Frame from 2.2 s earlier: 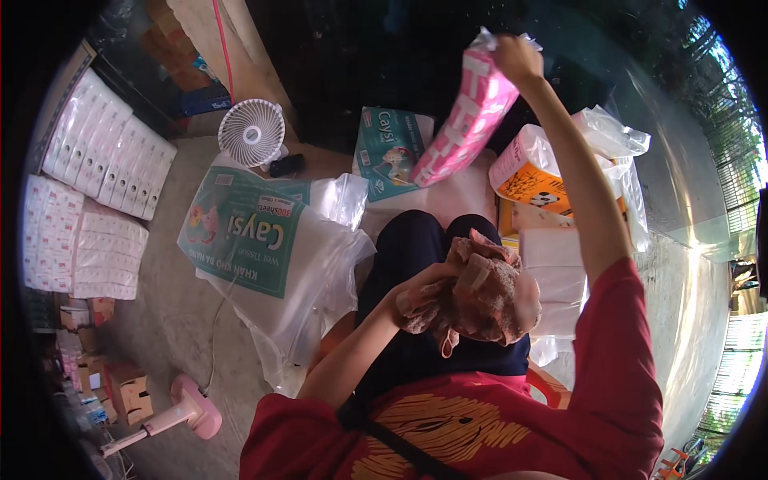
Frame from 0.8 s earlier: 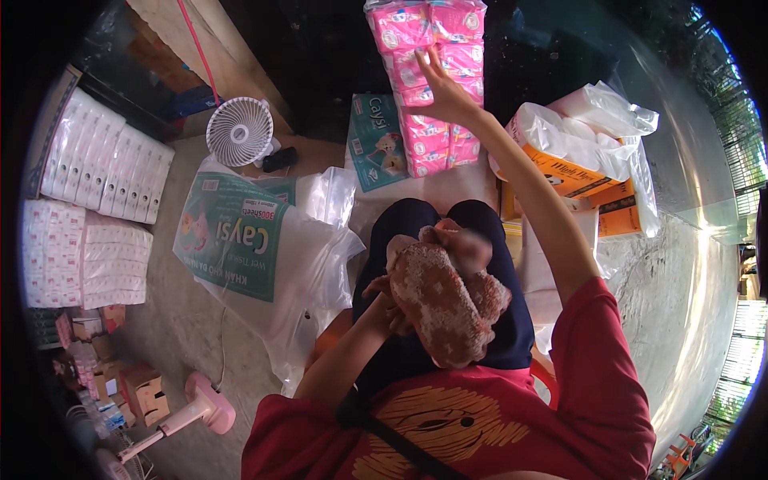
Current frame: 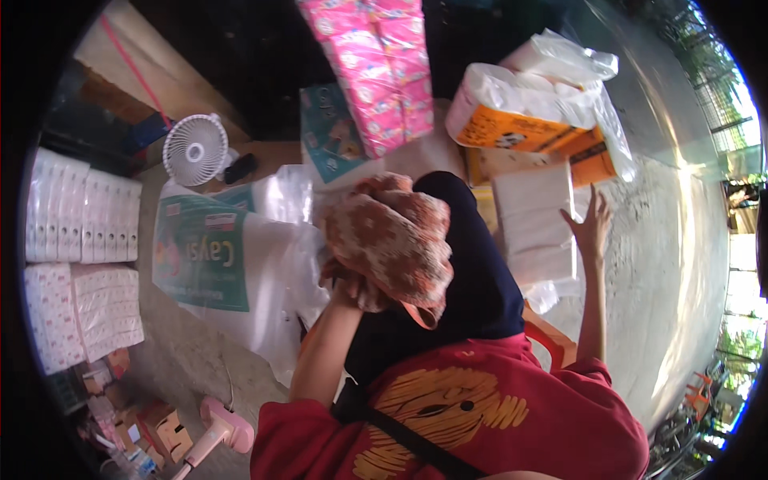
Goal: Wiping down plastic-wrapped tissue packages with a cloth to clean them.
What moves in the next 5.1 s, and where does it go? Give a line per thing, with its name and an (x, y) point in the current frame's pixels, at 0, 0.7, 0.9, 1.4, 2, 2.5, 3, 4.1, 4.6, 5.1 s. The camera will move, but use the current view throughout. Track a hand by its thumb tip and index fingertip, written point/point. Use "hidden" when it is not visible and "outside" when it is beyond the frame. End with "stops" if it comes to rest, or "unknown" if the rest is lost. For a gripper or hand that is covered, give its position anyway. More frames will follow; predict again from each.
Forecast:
orange and white patterned cloth: (390, 244) (400, 239) (404, 233) (355, 127) (430, 158) (351, 127) (366, 126) (369, 160) (456, 183) (312, 122)
white Caysi tissue pack with teal label: (535, 222) (537, 228) (539, 232) (605, 200) (597, 163) (504, 171) (505, 177) (475, 169) (559, 204) (440, 181)
left hand: (347, 236)/(377, 216) (339, 240)/(369, 221) (335, 237)/(364, 216) (344, 175)/(330, 149) (432, 190)/(410, 135) (377, 167)/(319, 77) (363, 188)/(327, 83) (362, 133)/(357, 112) (476, 229)/(467, 170) (330, 140)/(307, 84)
right hand: (560, 210)/(588, 185) (546, 220)/(561, 204) (546, 222)/(562, 193) (566, 203)/(568, 156) (587, 188)/(579, 162) (515, 221)/(524, 177) (509, 218)/(517, 177) (501, 194)/(511, 169) (480, 218)/(474, 180) (437, 217)/(451, 171)

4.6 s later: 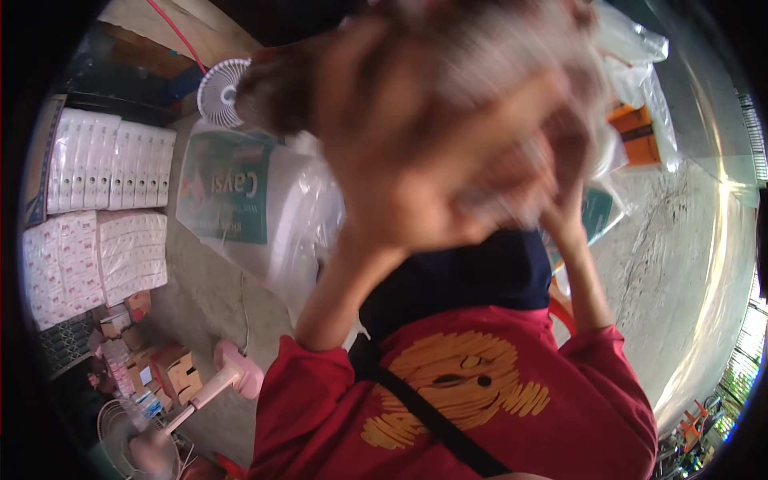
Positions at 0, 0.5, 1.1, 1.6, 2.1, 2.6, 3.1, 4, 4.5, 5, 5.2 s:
orange and white patterned cloth: (492, 102) (343, 41) (347, 47) (477, 35) (367, 47) (366, 90) (389, 77) (346, 101) (351, 94) (310, 82) (295, 84)
white Caysi tissue pack with teal label: (604, 150) (477, 115) (456, 101) (451, 91) (528, 50) (515, 58) (498, 85) (504, 71) (507, 116) (484, 113) (482, 118)
left hand: (512, 153)/(504, 91) (362, 61)/(340, 5) (374, 51)/(364, 9) (469, 96)/(471, 44) (418, 61)/(390, 38) (383, 63)/(353, 37) (405, 58)/(355, 26) (332, 71)/(343, 59) (344, 64)/(362, 54) (311, 78)/(325, 56) (293, 68)/(302, 48)
right hand: (519, 167)/(515, 129) (473, 161)/(491, 116) (452, 148)/(476, 90) (463, 126)/(482, 79) (555, 92)/(554, 63) (571, 128)/(566, 92) (507, 155)/(520, 117) (613, 184)/(577, 112) (635, 145)/(615, 134) (618, 134)/(585, 132) (621, 142)/(591, 134)

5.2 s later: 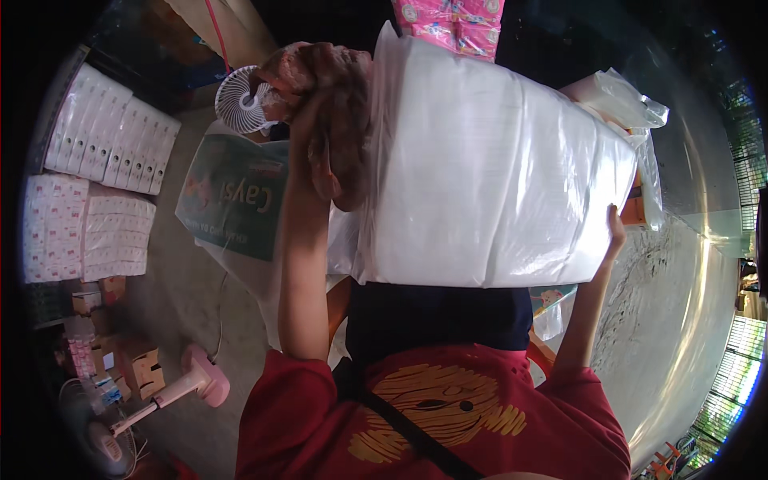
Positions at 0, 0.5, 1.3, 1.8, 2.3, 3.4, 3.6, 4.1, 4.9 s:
orange and white patterned cloth: (326, 110) (296, 84) (353, 108) (515, 165) (563, 241) (397, 98) (362, 84) (502, 151) (499, 159)
white Caysi tissue pack with teal label: (492, 174) (510, 169) (498, 194) (482, 155) (506, 130) (508, 180) (508, 186) stops
left hand: (329, 94)/(340, 76) (322, 76)/(309, 59) (368, 82)/(349, 74) (503, 180)/(497, 136) (571, 273)/(582, 230) (404, 101)/(374, 77) (378, 98)/(356, 78) (489, 183)/(476, 114) (478, 187)/(467, 122)
right hand: (611, 205)/(584, 195) (609, 213)/(589, 202) (598, 218)/(566, 201) (553, 236)/(538, 204) (575, 231)/(558, 200) (561, 278)/(555, 215) (545, 283)/(539, 222) (551, 270)/(544, 212) (553, 270)/(545, 210)

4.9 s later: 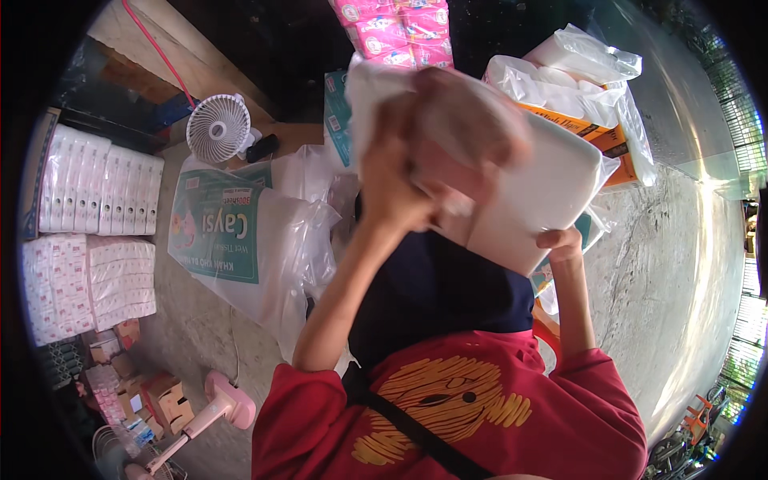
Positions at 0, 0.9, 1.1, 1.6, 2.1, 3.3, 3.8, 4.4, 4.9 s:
orange and white patterned cloth: (460, 142) (411, 120) (299, 96) (521, 172) (388, 94) (400, 103) (411, 108) (365, 112) (331, 117)
white Caysi tissue pack with teal label: (486, 166) (485, 162) (480, 156) (490, 139) (496, 163) (496, 154) (501, 150) (400, 145) (427, 139)
left hand: (445, 174)/(418, 111) (414, 143)/(379, 90) (333, 107)/(286, 91) (506, 212)/(485, 131) (432, 134)/(370, 77) (413, 141)/(391, 132) (437, 146)/(408, 125) (291, 119)/(320, 87) (363, 119)/(356, 91)
right hand: (541, 246)/(525, 185) (561, 243)/(535, 188) (573, 241)/(549, 186) (570, 227)/(552, 170) (557, 242)/(538, 190) (537, 265)/(527, 196) (535, 271)/(534, 197) (489, 251)/(440, 229) (495, 242)/(452, 206)

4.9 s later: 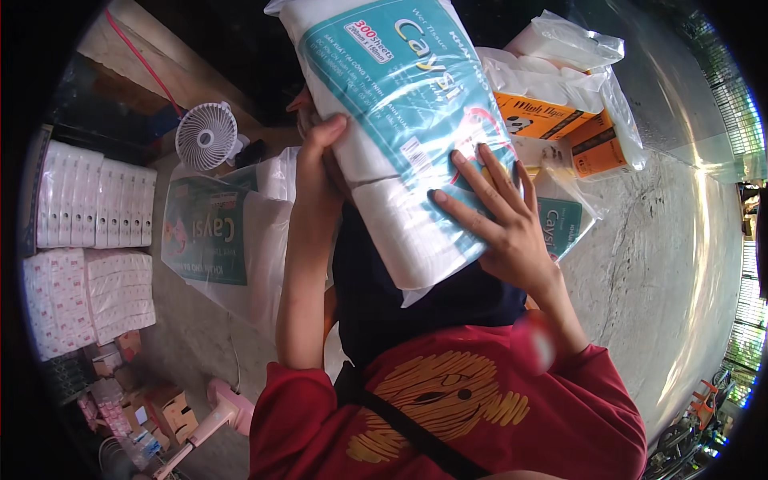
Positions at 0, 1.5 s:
orange and white patterned cloth: (307, 118) (314, 96)
white Caysi tissue pack with teal label: (402, 132) (442, 171)
left hand: (336, 116)/(332, 91) (308, 116)/(293, 84)
right hand: (479, 233)/(429, 197) (535, 226)/(501, 180)

